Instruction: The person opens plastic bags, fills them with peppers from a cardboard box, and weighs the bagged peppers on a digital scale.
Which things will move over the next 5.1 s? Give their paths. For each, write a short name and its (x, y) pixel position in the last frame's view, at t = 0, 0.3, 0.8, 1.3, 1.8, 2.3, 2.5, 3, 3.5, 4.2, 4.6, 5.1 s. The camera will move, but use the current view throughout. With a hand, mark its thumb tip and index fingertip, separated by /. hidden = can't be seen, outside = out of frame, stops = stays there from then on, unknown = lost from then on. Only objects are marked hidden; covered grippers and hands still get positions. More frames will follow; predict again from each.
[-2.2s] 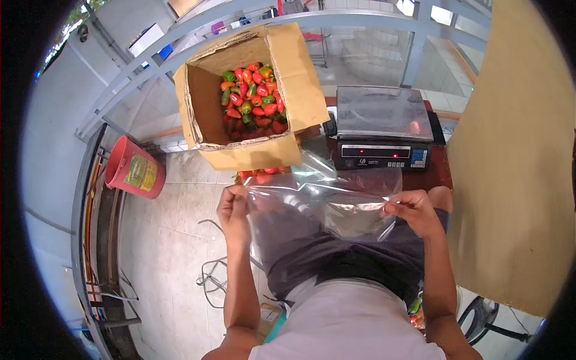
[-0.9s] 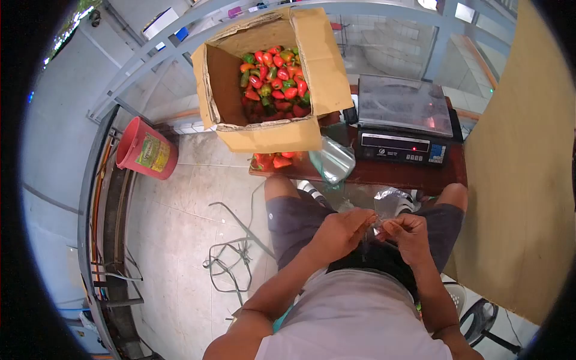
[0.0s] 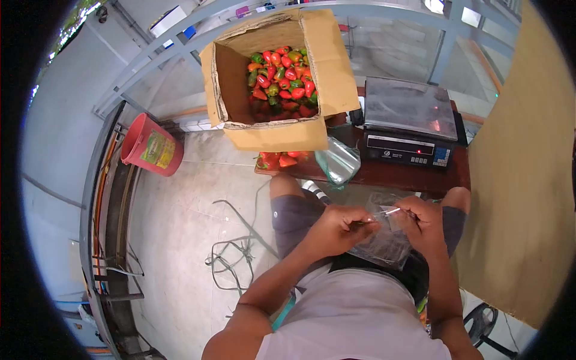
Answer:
clear plastic bag: (383, 234) (389, 224) (391, 229) (391, 229) (378, 209) (374, 214) (380, 222) (380, 215) (380, 217) (430, 174) (422, 169) (423, 171)
left hand: (372, 229)/(374, 225) (376, 231)/(373, 231) (372, 227)/(368, 231) (373, 227)/(369, 233) (378, 229)/(373, 228) (372, 237)/(360, 236) (356, 213)/(347, 216) (363, 207)/(360, 199) (362, 205)/(357, 198) (296, 83)/(292, 66) (317, 81)/(305, 66) (313, 90)/(308, 69)
right hand: (395, 214)/(396, 206) (400, 214)/(401, 208) (400, 213)/(402, 206) (398, 212)/(399, 207) (396, 220)/(400, 212) (390, 222)/(388, 227) (412, 208)/(407, 211) (398, 212)/(400, 195) (402, 217)/(400, 201) (433, 192)/(444, 177) (429, 187)/(437, 169) (431, 189)/(437, 180)

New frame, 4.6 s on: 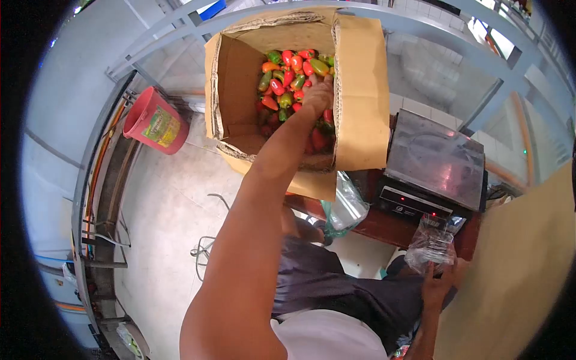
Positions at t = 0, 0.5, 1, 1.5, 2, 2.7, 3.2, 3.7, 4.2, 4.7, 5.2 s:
clear plastic bag: (431, 247) (431, 245) (426, 249) (381, 245) (372, 299) (425, 242) (447, 170) stops
handful of red and green peppers: hidden (314, 96) (280, 100) (338, 239) (351, 304) (408, 247) (439, 163) stops
red pepper: hidden hidden hidden (324, 292) (331, 320) (333, 276) (339, 271) (371, 240) (424, 198) (295, 131) hidden
left hand: (340, 102)/(330, 79) (333, 112)/(333, 84) (288, 85)/(291, 83) (311, 272)/(380, 221) (365, 307)/(375, 285) (331, 253)/(353, 260) (334, 277)/(342, 258) (367, 237)/(367, 234) (428, 183)/(419, 194) (294, 136)/(294, 125) (303, 108)/(301, 106)
right hand: (432, 265)/(447, 249) (433, 265)/(442, 257) (428, 269)/(443, 251) (385, 269)/(400, 241) (366, 317)/(382, 287) (428, 272)/(447, 220) (449, 191)/(473, 167) (461, 238)/(470, 226) (457, 206)/(465, 188) (471, 241)/(476, 229) (459, 254)/(464, 244)

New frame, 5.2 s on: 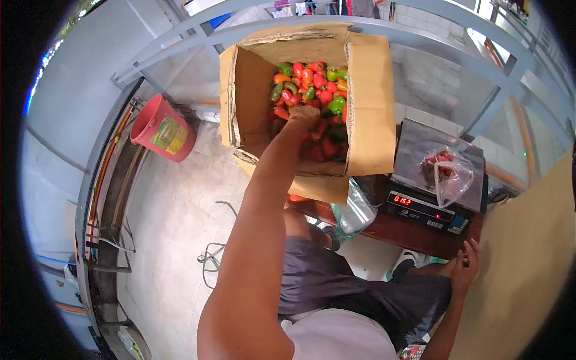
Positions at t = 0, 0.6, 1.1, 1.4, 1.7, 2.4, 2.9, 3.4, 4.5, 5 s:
round red pepper: hidden hidden (310, 85) (302, 134) (305, 212) hidden hidden hidden hidden hidden
red pepper: hidden hidden hidden hidden hidden hidden (293, 90) (312, 96) (456, 206) (447, 193)
left hand: (313, 118)/(311, 116) (312, 88)/(309, 86) (319, 90)/(307, 83) (297, 150)/(304, 124) (302, 219)/(311, 202) (309, 227)/(312, 212) (300, 98)/(290, 94) (296, 101)/(300, 88) (433, 192)/(443, 183) (427, 179)/(430, 174)
right hand: (462, 252)/(466, 243) (461, 250)/(465, 240) (461, 246)/(466, 236) (462, 250)/(466, 240) (459, 252)/(465, 242) (459, 256)/(464, 246) (460, 250)/(466, 240) (460, 233)/(468, 220) (469, 227)/(475, 206) (464, 206)/(464, 197)

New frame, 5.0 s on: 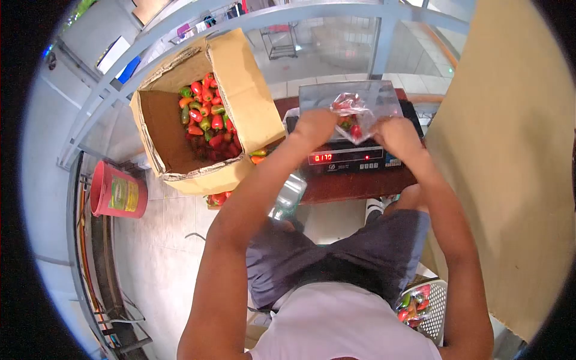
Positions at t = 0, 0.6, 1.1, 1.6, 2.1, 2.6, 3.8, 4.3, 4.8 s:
clear plastic bag: (352, 116) (352, 123) (353, 191) (338, 251) (345, 264) (372, 205) (363, 251) (344, 225) (361, 208)
handful of red and green peppers: (347, 112) (349, 161) (348, 238) (330, 301) (348, 308) (368, 206) (359, 259) (339, 232) (352, 232)
red pepper: (355, 131) (362, 154) hidden hidden hidden hidden hidden hidden hidden
left hand: (328, 127)/(332, 122) (331, 107)/(334, 87) (399, 154)/(362, 155) (337, 175)/(312, 181) (264, 181)/(265, 168) (334, 262)/(323, 255) (338, 232)/(344, 224) (325, 212)/(331, 221) (348, 225)/(349, 207)
right hand: (380, 135)/(376, 127) (404, 103)/(409, 98) (387, 271)/(302, 203) (308, 297)/(290, 299) (327, 291)/(316, 293) (381, 220)/(378, 214) (346, 235)/(319, 186) (344, 222)/(340, 213) (360, 210)/(354, 204)

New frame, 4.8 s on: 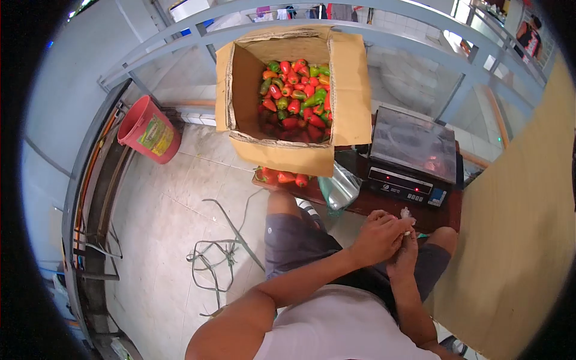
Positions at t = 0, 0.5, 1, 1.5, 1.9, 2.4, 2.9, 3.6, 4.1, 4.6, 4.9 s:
clear plastic bag: (403, 229) (403, 248) (415, 258) (440, 277) (411, 340) (403, 335) hidden hidden hidden hidden hidden
handful of red and green peppers: (395, 246) (406, 250) (417, 253) (438, 275) (410, 338) (402, 336) hidden hidden hidden hidden hidden
clear plastic bag: hidden hidden hidden hidden hidden hidden (341, 184) (318, 171) (343, 196) (393, 231) (387, 208)
left hand: (401, 237)/(410, 221) (403, 247)/(409, 231) (403, 268)/(415, 255) (427, 274)/(436, 254) (341, 197)/(335, 194) (345, 183)/(346, 191) (342, 189)/(338, 188) (269, 153)/(274, 154) (334, 223)/(339, 188) (381, 234)/(381, 236) (389, 242)/(393, 214)
right hand: (408, 229)/(404, 223) (410, 248)/(407, 242) (409, 266)/(416, 256) (456, 281)/(451, 256) (431, 331)/(430, 330) (398, 334)/(405, 330) (407, 270)/(414, 253) (373, 166)/(370, 161) (380, 230)/(378, 224) (415, 215)/(414, 216) (398, 234)/(397, 226)

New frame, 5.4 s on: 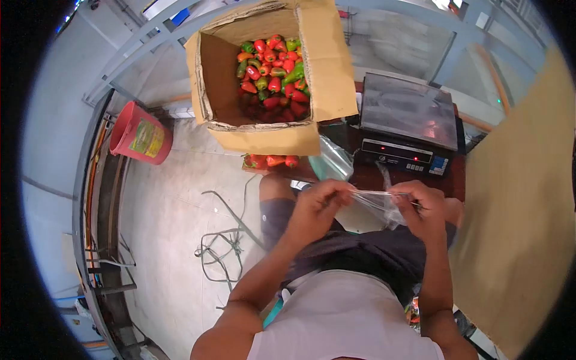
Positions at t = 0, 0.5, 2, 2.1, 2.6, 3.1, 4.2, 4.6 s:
clear plastic bag: (378, 203) (386, 185) (397, 218) (398, 216) (389, 183) (364, 183) (367, 208) (360, 208)
left hand: (343, 196)/(352, 190) (364, 216)/(365, 214) (373, 219)/(377, 216) (373, 219)/(374, 218) (382, 215)/(375, 213) (371, 221)/(362, 218) (349, 193)/(351, 189) (343, 198)/(340, 186)
right hand: (396, 196)/(394, 189) (401, 193)/(400, 194) (407, 203)/(407, 167) (406, 202)/(407, 165) (383, 212)/(385, 212) (374, 212)/(372, 214) (382, 209)/(383, 198) (387, 213)/(385, 195)

